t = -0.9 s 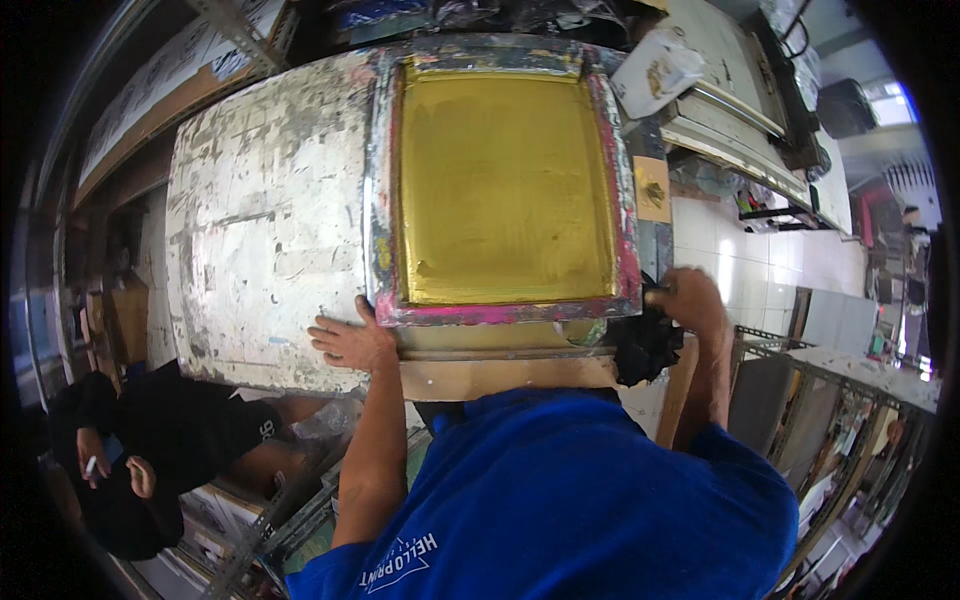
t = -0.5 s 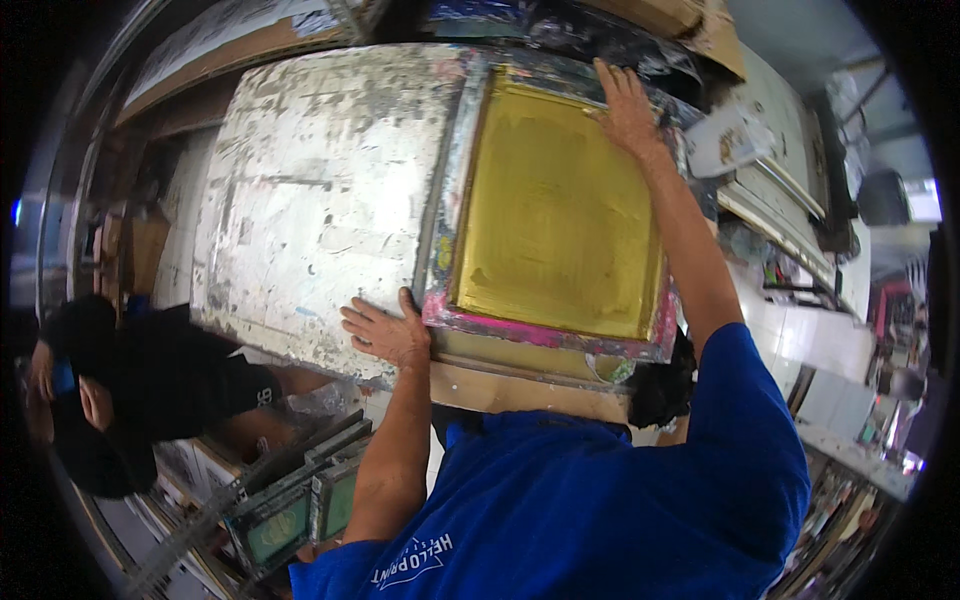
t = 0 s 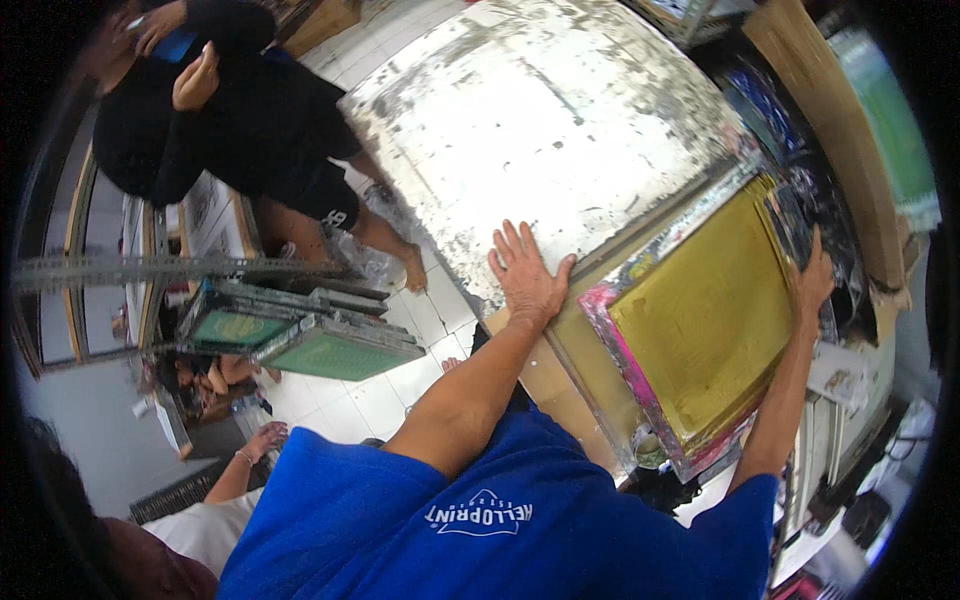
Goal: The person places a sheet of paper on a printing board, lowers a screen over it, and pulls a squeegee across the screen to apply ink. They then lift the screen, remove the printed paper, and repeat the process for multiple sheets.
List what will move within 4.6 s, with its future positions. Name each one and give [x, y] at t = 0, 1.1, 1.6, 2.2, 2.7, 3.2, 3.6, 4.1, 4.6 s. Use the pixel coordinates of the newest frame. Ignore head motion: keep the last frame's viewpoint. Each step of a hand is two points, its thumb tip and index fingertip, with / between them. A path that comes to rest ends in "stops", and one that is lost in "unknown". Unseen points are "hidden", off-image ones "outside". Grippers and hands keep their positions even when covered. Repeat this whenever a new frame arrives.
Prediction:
dark ink-stained squeegee: [794, 240] [718, 303] [785, 249] [675, 375] [775, 278] [727, 315] [678, 356] [698, 342] [782, 239]
right hand: [790, 259]/[816, 228] [705, 318]/[737, 277] [777, 258]/[805, 226] [658, 393]/[695, 349] [761, 291]/[788, 255] [718, 342]/[756, 290] [665, 374]/[699, 321] [686, 354]/[715, 313] [779, 260]/[796, 216]

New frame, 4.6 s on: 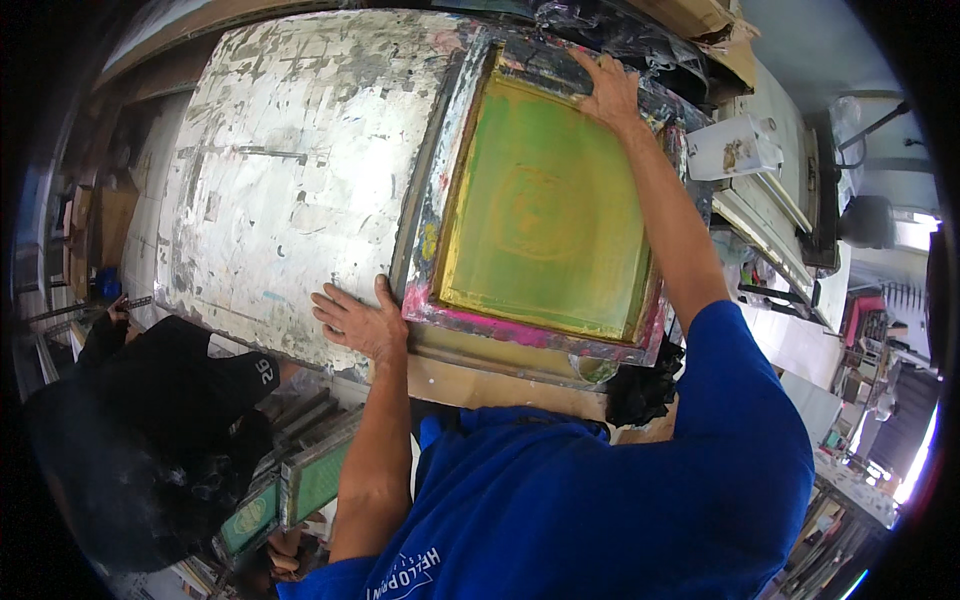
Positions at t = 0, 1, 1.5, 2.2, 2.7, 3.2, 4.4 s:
dark ink-stained squeegee: [574, 81] [584, 82] [584, 82] [584, 82] [584, 82] [580, 81] [564, 293]
left hand: [379, 276]/[324, 285] [361, 275]/[323, 272] [387, 281]/[408, 282] [433, 306]/[411, 273] [443, 322]/[411, 283] [456, 332]/[415, 288] [457, 330]/[409, 274]
right hand: [587, 102]/[570, 50] [690, 279]/[727, 241] [609, 379]/[642, 350] [601, 389]/[645, 354] [655, 290]/[700, 264] [568, 93]/[563, 39] [554, 317]/[546, 249]

